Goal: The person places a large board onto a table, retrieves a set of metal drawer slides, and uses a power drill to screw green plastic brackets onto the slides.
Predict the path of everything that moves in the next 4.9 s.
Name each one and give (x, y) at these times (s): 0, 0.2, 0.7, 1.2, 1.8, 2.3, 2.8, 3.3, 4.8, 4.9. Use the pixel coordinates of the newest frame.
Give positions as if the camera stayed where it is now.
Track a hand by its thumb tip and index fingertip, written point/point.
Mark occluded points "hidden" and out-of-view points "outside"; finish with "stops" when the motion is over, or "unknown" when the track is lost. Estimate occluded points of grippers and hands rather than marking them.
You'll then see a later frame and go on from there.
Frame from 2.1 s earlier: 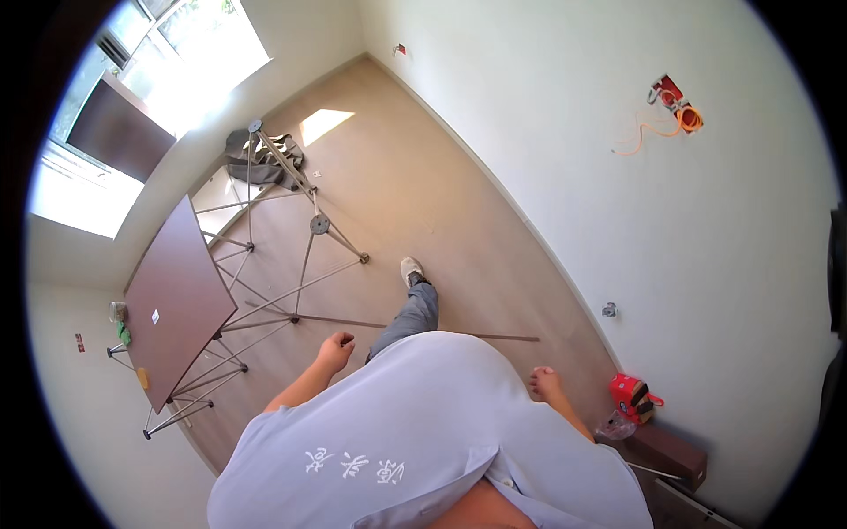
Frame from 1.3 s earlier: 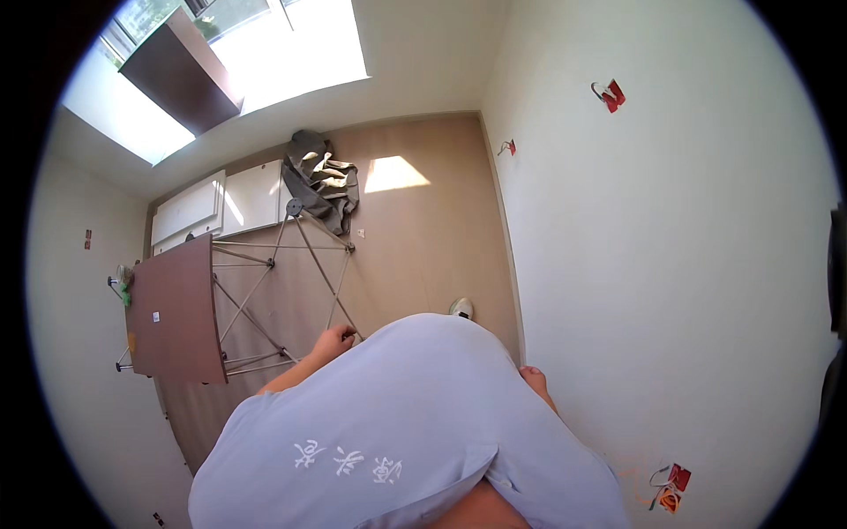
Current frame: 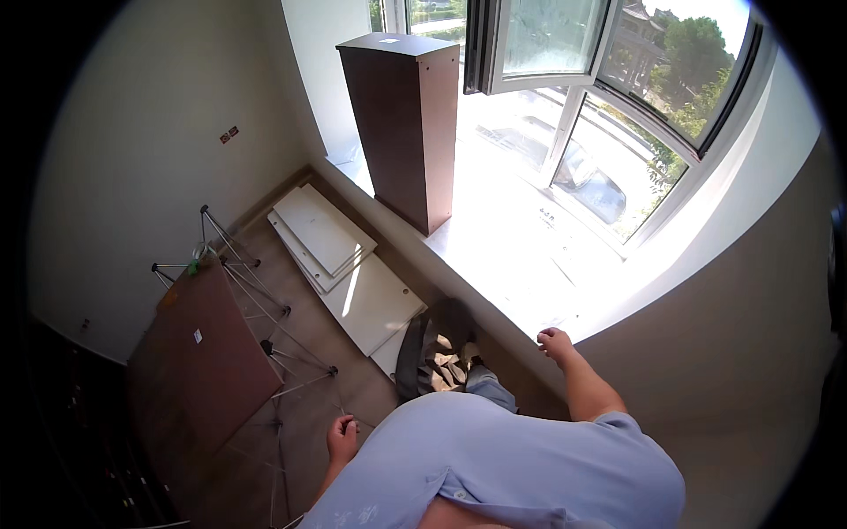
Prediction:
brown wooden drawer box: (404, 132) (404, 132) (402, 135) (361, 152) (356, 229) (315, 353) (400, 426) (418, 500) outside outside
left hand: (352, 423)/(352, 418) (361, 387)/(362, 385) (363, 114)/(368, 122) (331, 92)/(338, 100) (282, 244)/(300, 240) (293, 506)/(301, 483) (361, 513)/(363, 489) outside/(374, 508) outside outside
right hand: (538, 337)/(537, 337) (496, 231)/(497, 232) (455, 124)/(445, 131) (423, 151)/(420, 159) (418, 177)/(433, 191) (379, 289)/(417, 256) (410, 442)/(398, 388) outside/(413, 520) outside unknown

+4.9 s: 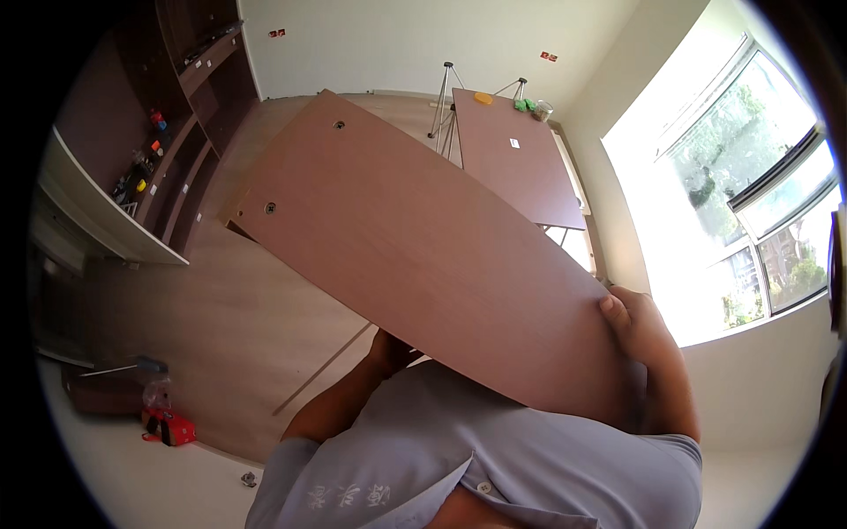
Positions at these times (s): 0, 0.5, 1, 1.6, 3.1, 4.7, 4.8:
brown wooden drawer box: (441, 264) (471, 213) (474, 178) (512, 158) (520, 130) (515, 152) (517, 152)
left hand: (394, 308)/(423, 310) (392, 229)/(415, 260) (393, 167)/(411, 200) (436, 144)/(441, 171) (472, 83)/(479, 79) stops
right hand: (598, 296)/(610, 312) (572, 235)/(572, 256) (505, 155)/(507, 189) (499, 104)/(502, 139) (537, 100)/(538, 118) (560, 124)/(568, 138) (581, 150)/(593, 159)

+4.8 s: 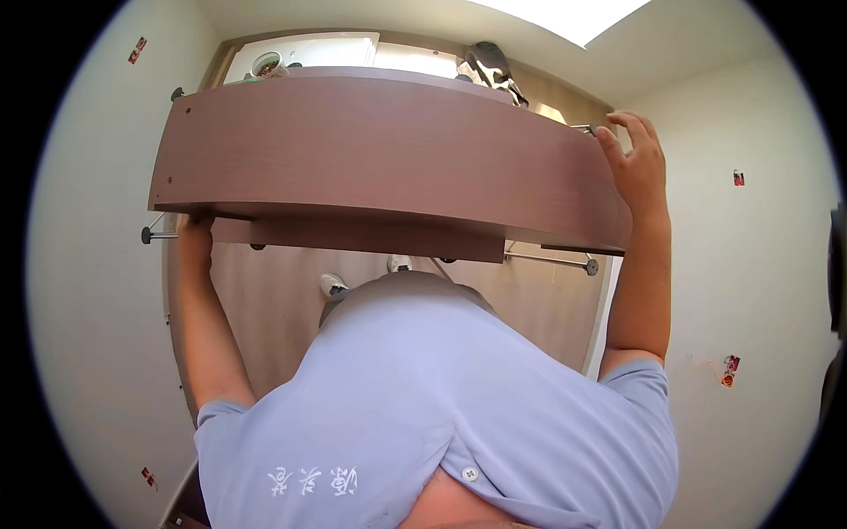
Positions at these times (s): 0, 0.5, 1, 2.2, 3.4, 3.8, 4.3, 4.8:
brown wooden drawer box: (397, 159) (379, 161) (440, 185) (365, 151) (364, 118) (351, 104) stops
round yellow lid: hidden hidden (248, 174) (280, 93) hidden hidden hidden hidden
left hand: (210, 213)/(207, 200) (225, 218)/(218, 207) (268, 193)/(260, 159) (226, 207)/(226, 196) (210, 194)/(212, 180) (276, 389)/(272, 381) (284, 388)/(278, 374) (356, 514)/(357, 513)
right hand: (601, 136)/(612, 122) (651, 226)/(656, 221) (640, 209)/(651, 209) (639, 180)/(654, 191) (608, 154)/(623, 153) (480, 313)/(489, 306) (462, 359)/(463, 360) (326, 357)/(324, 350)

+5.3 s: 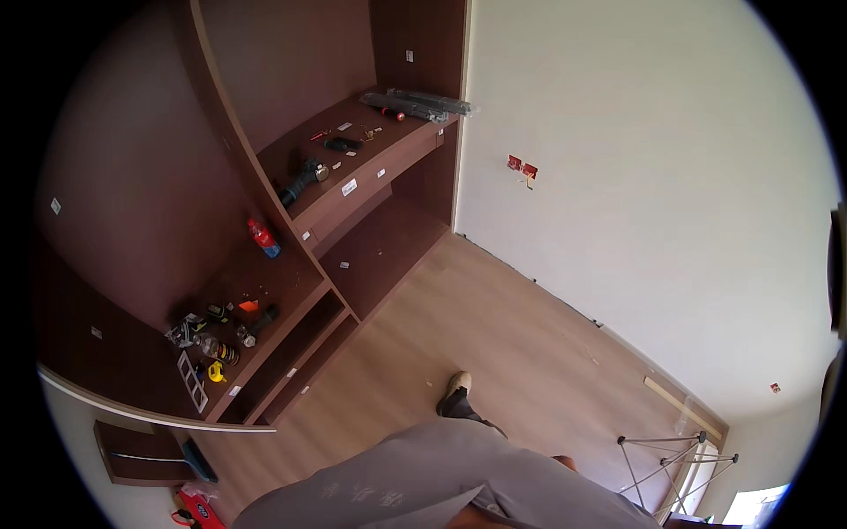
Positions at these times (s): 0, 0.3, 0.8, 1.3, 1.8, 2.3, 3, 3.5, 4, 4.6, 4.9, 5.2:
metal drawer slide: (430, 101) (430, 101) (430, 101) (432, 101) (442, 99) (430, 107) (455, 123) (505, 178) (608, 298) (694, 378) (739, 383) (773, 416)
clear plastic bag: (434, 102) (434, 102) (434, 102) (437, 102) (446, 100) (434, 107) (458, 122) (510, 180) (611, 305) (694, 394) (743, 391) (776, 421)
left hand: (360, 456)/(362, 455) (351, 379)/(352, 376) (352, 323)/(353, 324) (373, 272)/(370, 275) (402, 284)/(396, 289) (401, 271)/(398, 277) (452, 119)/(460, 121) (479, 151)/(495, 164) (587, 234)/(609, 253) (732, 335)/(739, 340) (756, 347)/(761, 356) (779, 342)/(785, 357)
right hand: (543, 458)/(540, 457) (537, 378)/(534, 376) (489, 190)/(489, 193) (479, 125)/(483, 124) (489, 128)/(488, 123) (453, 126)/(453, 121) (498, 173)/(490, 161) (549, 247)/(551, 251) (620, 386)/(632, 379) (718, 499)/(716, 493) (766, 451)/(766, 446) (759, 481)/(759, 475)

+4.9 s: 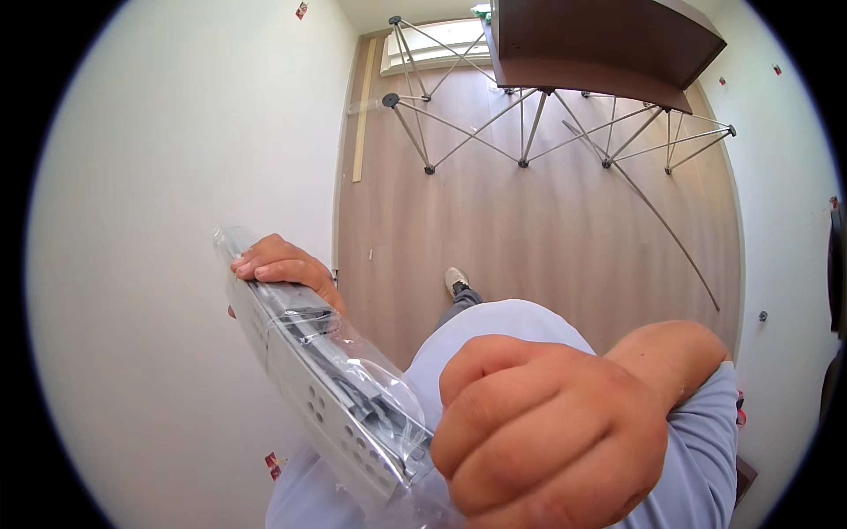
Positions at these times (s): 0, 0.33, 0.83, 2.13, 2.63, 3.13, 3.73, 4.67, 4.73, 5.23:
metal drawer slide: (318, 370) (312, 145) (343, 143) (476, 28) (457, 2) outside (429, 38) (458, 11) (470, 12) outside
metal drawer slide: hidden hidden (336, 117) (494, 3) outside outside (433, 12) (491, 4) outside (690, 49)
clear plastic bag: (328, 377) (322, 144) (344, 134) (471, 21) outside outside outside (386, 136) stops
left hand: (234, 310)/(235, 273) (190, 218)/(205, 158) (319, 117)/(333, 102) (498, 31)/(487, 34) (465, 27)/(466, 29) (469, 73)/(474, 72) outside (471, 8)/(486, 9) (474, 8)/(487, 8) outside
right hand: (492, 494)/(475, 507) (488, 64)/(468, 72) (508, 153)/(506, 158) (548, 88)/(540, 65) (514, 54)/(513, 34) (467, 23)/(479, 8) (471, 77)/(473, 63) (509, 72)/(514, 64) (523, 68)/(528, 58) (665, 96)/(671, 86)

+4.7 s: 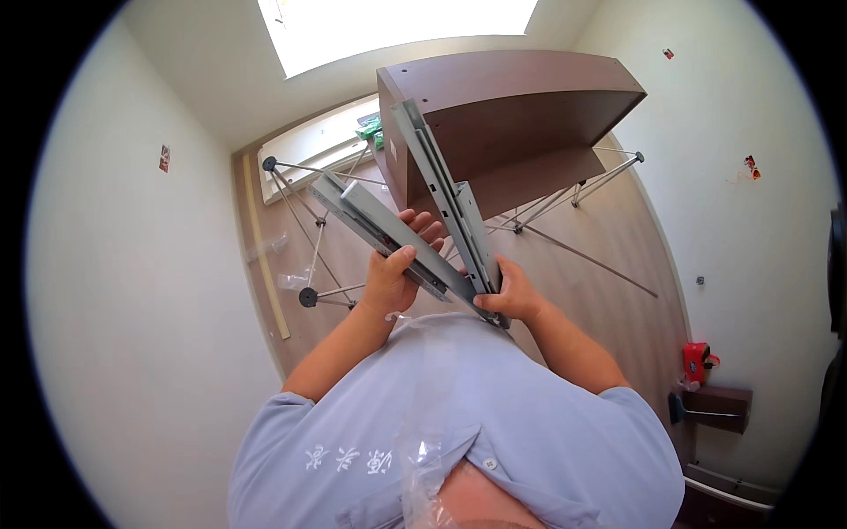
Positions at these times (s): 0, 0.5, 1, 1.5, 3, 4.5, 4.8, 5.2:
metal drawer slide: (397, 242) (435, 177) (488, 129) (481, 145) (496, 148) (504, 210) (499, 204) (482, 167)
metal drawer slide: (454, 212) (648, 192) (662, 173) (639, 127) (628, 116) stops
left hand: (407, 248)/(410, 214) (435, 149)/(427, 130) (505, 143)/(490, 118) (497, 158)/(466, 119) (523, 156)/(472, 137) (436, 213)/(469, 202) (436, 208)/(462, 197) (477, 209)/(431, 192)
right hand: (477, 302)/(470, 266) (613, 252)/(614, 225) (631, 198)/(633, 189) (618, 149)/(627, 146) (622, 141)/(624, 133) (507, 202)/(488, 197) (499, 206)/(480, 196) (476, 198)/(461, 185)

